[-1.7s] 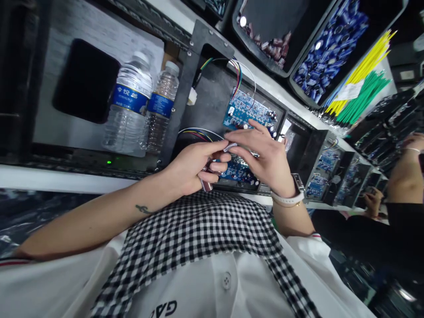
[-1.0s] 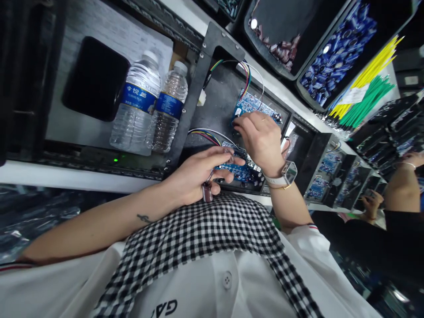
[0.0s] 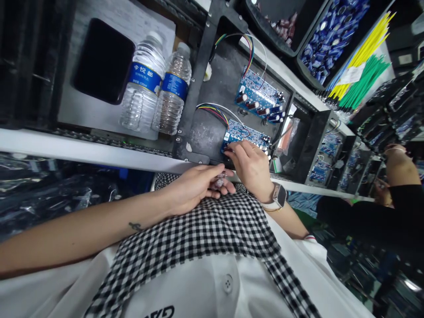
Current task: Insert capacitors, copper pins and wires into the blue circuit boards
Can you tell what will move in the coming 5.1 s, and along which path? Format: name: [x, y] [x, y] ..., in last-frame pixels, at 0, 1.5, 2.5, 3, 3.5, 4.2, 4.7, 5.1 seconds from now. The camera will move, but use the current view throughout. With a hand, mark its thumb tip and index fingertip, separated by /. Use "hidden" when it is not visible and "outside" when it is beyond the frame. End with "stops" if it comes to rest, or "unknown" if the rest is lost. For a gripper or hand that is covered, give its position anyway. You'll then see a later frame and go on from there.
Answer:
handful of brown capacitors: [220, 182] [234, 177] hidden hidden hidden hidden hidden hidden
bunch of copper pins: hidden hidden hidden hidden [315, 46] [268, 102] [266, 71] [250, 59]
left hand: [227, 166]/[235, 177] [239, 171]/[240, 173] unknown
right hand: [229, 153]/[227, 150] [246, 158]/[237, 153] [266, 158]/[261, 153] [256, 157]/[250, 154] [257, 161]/[252, 152] [296, 113]/[299, 94] [297, 98]/[280, 97] [276, 89]/[261, 92]

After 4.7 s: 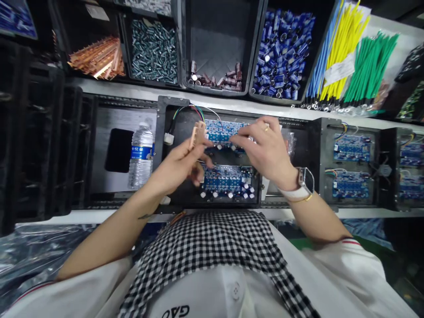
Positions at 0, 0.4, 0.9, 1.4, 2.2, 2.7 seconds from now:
bunch of copper pins: [197, 137] [186, 130] [193, 133] [185, 142] [194, 159] [188, 168]
left hand: [207, 146]/[209, 146] [194, 140]/[189, 145] [201, 143]/[192, 148] [188, 149]/[189, 156] [195, 171]/[198, 174] [194, 175]/[188, 179]
right hand: [241, 142]/[227, 144] [234, 129]/[224, 134] [219, 140]/[214, 137] [221, 140]/[212, 139] [235, 182]/[226, 179] [237, 180]/[228, 178]

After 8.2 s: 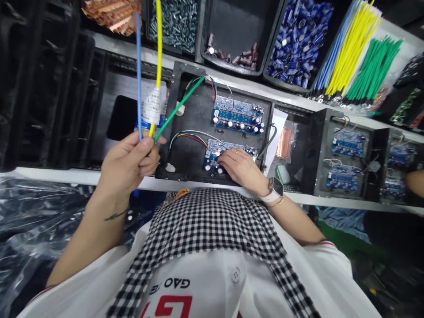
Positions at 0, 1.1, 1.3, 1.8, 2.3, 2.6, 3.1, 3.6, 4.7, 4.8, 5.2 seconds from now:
bunch of blue, yellow and green wires: [158, 97] [176, 115] [63, 76] [175, 110] [213, 89] [211, 98] [217, 115] [216, 119] [214, 123] [212, 124] [187, 122]
white paper label: [154, 106] [176, 130] [185, 133] [115, 113] stops
left hand: [157, 141]/[163, 143] [146, 164]/[153, 177] [54, 169]/[63, 191] [150, 146]/[160, 152] [193, 105]/[195, 113] [192, 118]/[193, 125] [197, 133]/[199, 143] [196, 134]/[198, 122] [193, 142]/[201, 122] [192, 143]/[199, 122] [187, 145]/[187, 110]
right hand: [222, 165]/[218, 164] [171, 135]/[165, 101] [162, 122]/[167, 124] [231, 103]/[221, 91] [226, 108]/[226, 115] [225, 109]/[221, 113] [248, 88]/[240, 79] [238, 108]/[234, 112] [244, 114]/[244, 120] [242, 116]/[242, 121] [204, 136]/[200, 108]

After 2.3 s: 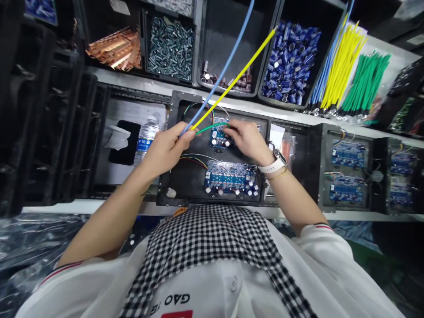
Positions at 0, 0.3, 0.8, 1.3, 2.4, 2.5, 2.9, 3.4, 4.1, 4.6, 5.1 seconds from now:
bunch of blue, yellow and green wires: [211, 111] [209, 119] [216, 137] [215, 138] [214, 141] [212, 142] [187, 144] stops
bunch of blue, yellow and green wires: hidden hidden hidden hidden hidden hidden hidden hidden hidden [346, 55] [393, 44]
left hand: [192, 134]/[194, 139] [192, 146]/[193, 150] [197, 161]/[199, 166] [196, 159]/[198, 145] [194, 166]/[201, 146] [192, 167]/[198, 146] [188, 170]/[186, 139] [342, 94]/[329, 95] [326, 91]/[318, 95] [326, 96]/[320, 95] [367, 74]/[350, 80]
right hand: [225, 130]/[224, 136] [223, 130]/[220, 133] [244, 116]/[236, 107] [236, 130]/[232, 133] [242, 134]/[243, 139] [241, 137]/[241, 140] [204, 159]/[199, 133] [247, 164]/[239, 156] [377, 121]/[364, 120] [346, 95]/[345, 92] [371, 86]/[359, 91]

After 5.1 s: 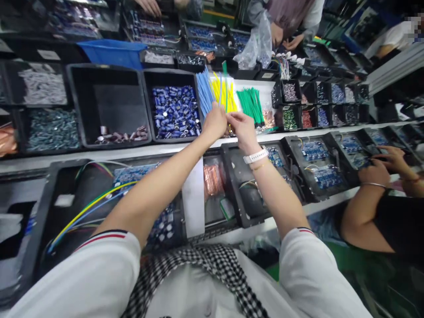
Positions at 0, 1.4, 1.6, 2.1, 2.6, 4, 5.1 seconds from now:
bunch of blue, yellow and green wires: [220, 90] [113, 202] [107, 220] [116, 204] [115, 212] [114, 213] hidden
left hand: [219, 109]/[219, 114] [57, 229]/[60, 237] [65, 231]/[61, 244] [85, 206]/[101, 194] [86, 207]/[109, 191] [81, 204]/[96, 194] [65, 209]/[82, 194]
right hand: [228, 115]/[227, 120] [101, 238]/[113, 219] [119, 220]/[122, 206] [114, 236]/[125, 234] [118, 242]/[124, 236] [136, 233]/[144, 239] [49, 267]/[51, 226]

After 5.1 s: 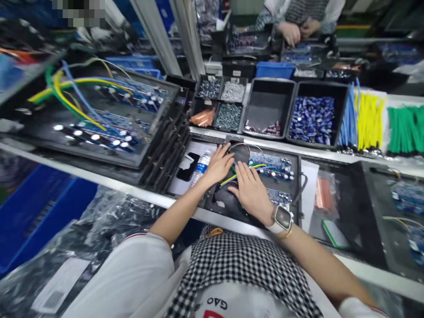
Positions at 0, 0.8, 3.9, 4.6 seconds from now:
black tray with two blue circuit boards: [255, 184] [257, 180] [177, 161] [177, 161]
black tray with two blue circuit boards: [401, 216] outside [253, 174] [253, 174]
left hand: [233, 160]/[235, 155] [224, 171]/[220, 157] [281, 116]/[277, 115] [260, 163]/[268, 170]
right hand: [227, 188]/[232, 166] [369, 234]/[388, 227] [225, 193]/[222, 188] [277, 164]/[276, 157]

